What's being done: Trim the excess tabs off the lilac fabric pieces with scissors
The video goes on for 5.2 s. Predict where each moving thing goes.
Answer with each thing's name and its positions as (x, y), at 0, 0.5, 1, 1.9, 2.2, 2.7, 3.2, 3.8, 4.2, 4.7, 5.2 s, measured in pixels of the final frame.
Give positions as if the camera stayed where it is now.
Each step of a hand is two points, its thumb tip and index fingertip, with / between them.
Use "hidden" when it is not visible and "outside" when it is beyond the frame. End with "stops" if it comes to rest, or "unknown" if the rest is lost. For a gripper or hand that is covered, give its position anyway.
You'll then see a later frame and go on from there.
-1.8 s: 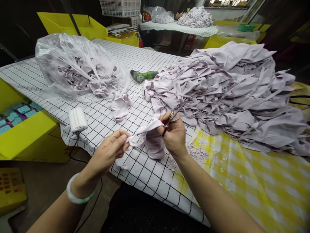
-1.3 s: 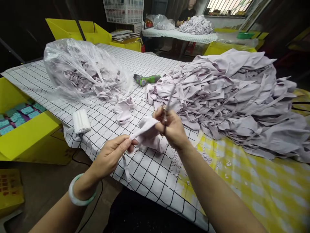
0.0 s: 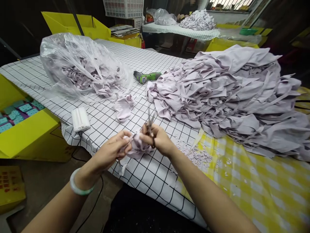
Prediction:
metal scissors: (150, 128) (153, 122) (170, 155) (182, 166) (184, 167) (207, 172) (184, 166) (163, 126) (154, 138) (160, 154) (161, 156)
lilac fabric piece: (138, 145) (141, 141) (141, 141) (151, 144) (152, 145) (158, 148) (149, 153) (141, 137) (144, 147) (150, 152) (146, 149)
left hand: (132, 138)/(132, 142) (138, 139)/(144, 148) (158, 144)/(161, 157) (176, 156)/(179, 168) (179, 157)/(182, 169) (196, 162)/(195, 173) (143, 137)/(146, 137) (145, 145)/(151, 155) (145, 141)/(151, 146) (149, 142)/(154, 154) (154, 147)/(156, 160)
right hand: (137, 139)/(146, 132) (136, 133)/(144, 128) (161, 167)/(174, 164) (173, 174)/(191, 179) (175, 173)/(193, 181) (196, 173)/(209, 187) (169, 167)/(175, 161) (147, 128)/(151, 130) (140, 140)/(146, 140) (150, 161)/(163, 163) (150, 164)/(166, 168)

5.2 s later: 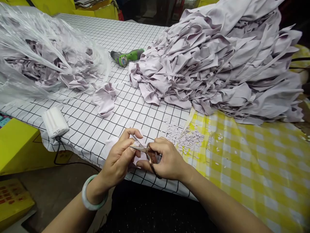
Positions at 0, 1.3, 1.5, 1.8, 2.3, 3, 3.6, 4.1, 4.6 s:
metal scissors: (147, 151) (182, 154) (137, 157) (179, 50) (146, 114) (149, 127) (144, 134) (152, 150) (154, 154)
lilac fabric piece: (127, 149) (140, 149) (137, 148) (158, 56) hidden hidden hidden hidden hidden
lilac fabric piece: (105, 98) (105, 98) (105, 98) (105, 98) (123, 119) (132, 132) (131, 139) (137, 144) (135, 142)
left hand: (135, 145)/(139, 159) (140, 144)/(135, 140) (133, 155)/(137, 141) (148, 79)/(143, 64) (124, 115)/(124, 114) (121, 122)/(126, 123) (121, 143)/(131, 148) (134, 144)/(142, 153) (139, 147)/(144, 161)
right hand: (135, 163)/(154, 163) (165, 161)/(171, 143) (143, 163)/(140, 156) (175, 61)/(180, 52) (135, 120)/(142, 114) (137, 135)/(141, 127) (130, 139)/(134, 137) (139, 165)/(154, 160) (140, 168)/(162, 165)

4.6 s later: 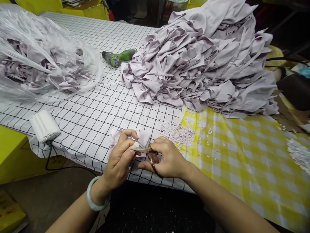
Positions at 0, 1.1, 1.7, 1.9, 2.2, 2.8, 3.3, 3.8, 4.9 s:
metal scissors: (148, 151) (181, 139) (158, 133) (150, 135) (144, 129) (140, 131) (142, 143) (145, 147) (177, 143)
lilac fabric piece: (130, 142) (132, 136) (134, 154) (133, 155) (130, 152) (125, 144) (128, 143) (127, 140) (130, 138)
left hand: (133, 146)/(139, 158) (173, 129)/(172, 139) (127, 136)/(127, 133) (132, 134)/(133, 137) (124, 142)/(126, 150) (121, 138)/(131, 143) (127, 139)/(136, 149) (130, 143)/(139, 150) (165, 137)/(168, 146)
right hand: (136, 166)/(157, 162) (169, 140)/(185, 151) (147, 142)/(154, 137) (143, 142)/(145, 135) (144, 137)/(138, 133) (128, 136)/(131, 134) (131, 158)/(147, 152) (133, 161)/(153, 156) (169, 145)/(184, 156)

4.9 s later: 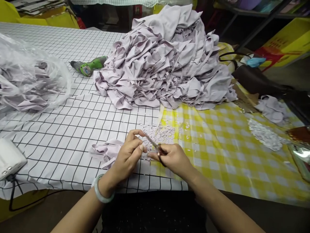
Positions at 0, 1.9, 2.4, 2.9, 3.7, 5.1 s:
metal scissors: (156, 147) hidden hidden (116, 127) (118, 127) (129, 146)
bunch of lilac fabric pieces: hidden hidden hidden hidden (59, 143) (53, 139)

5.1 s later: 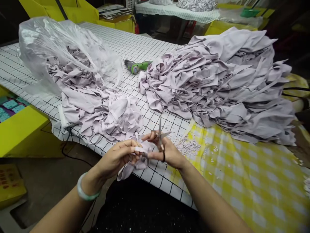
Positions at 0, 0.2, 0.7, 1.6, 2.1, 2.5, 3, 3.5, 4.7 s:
metal scissors: (161, 139) (150, 142) (145, 141) (157, 127) (169, 120) (149, 143) (172, 149) (175, 154) (180, 154)
lilac fabric piece with strap: (136, 159) (133, 156) (135, 153) (140, 143) (139, 144) (133, 140) (129, 140) (139, 145) (143, 143)
left hand: (137, 148)/(137, 153) (132, 145)/(129, 152) (129, 142)/(134, 138) (143, 143)/(146, 149) (134, 131)/(135, 141) (125, 122)/(127, 133) (147, 124)/(150, 133) (170, 142)/(172, 151) (179, 142)/(181, 151)
right hand: (146, 154)/(150, 141) (145, 150)/(148, 143) (135, 153)/(141, 142) (147, 133)/(151, 129) (149, 132)/(152, 130) (133, 145)/(136, 146) (159, 153)/(166, 154) (165, 162)/(179, 165) (172, 155)/(185, 166)

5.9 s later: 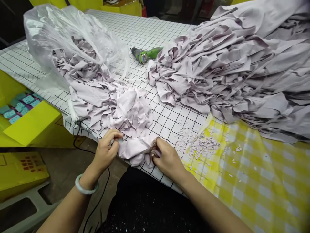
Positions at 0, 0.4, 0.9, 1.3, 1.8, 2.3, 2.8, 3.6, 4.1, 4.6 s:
metal scissors: (155, 150) (184, 102) (185, 89) (168, 104) (153, 145) (153, 106) (146, 120) (189, 140) (188, 146) (185, 152)
lilac fabric piece with strap: (136, 149) (152, 119) (154, 111) (150, 122) (145, 141) (142, 131) (117, 123) (162, 137) (163, 142) (157, 135)
left hand: (117, 138)/(121, 139) (135, 143)/(142, 132) (144, 138)/(151, 137) (145, 134)/(147, 140) (135, 133)/(133, 136) (132, 142)/(140, 147) (124, 90)/(134, 92) (171, 127)/(177, 139) (168, 129)/(172, 142) (179, 140)/(182, 152)
right hand: (155, 153)/(157, 152) (160, 111)/(170, 106) (163, 98)/(166, 95) (153, 110)/(158, 108) (142, 152)/(139, 141) (140, 122)/(143, 119) (133, 124)/(139, 122) (170, 146)/(172, 139) (170, 152)/(174, 150) (173, 162)/(188, 165)

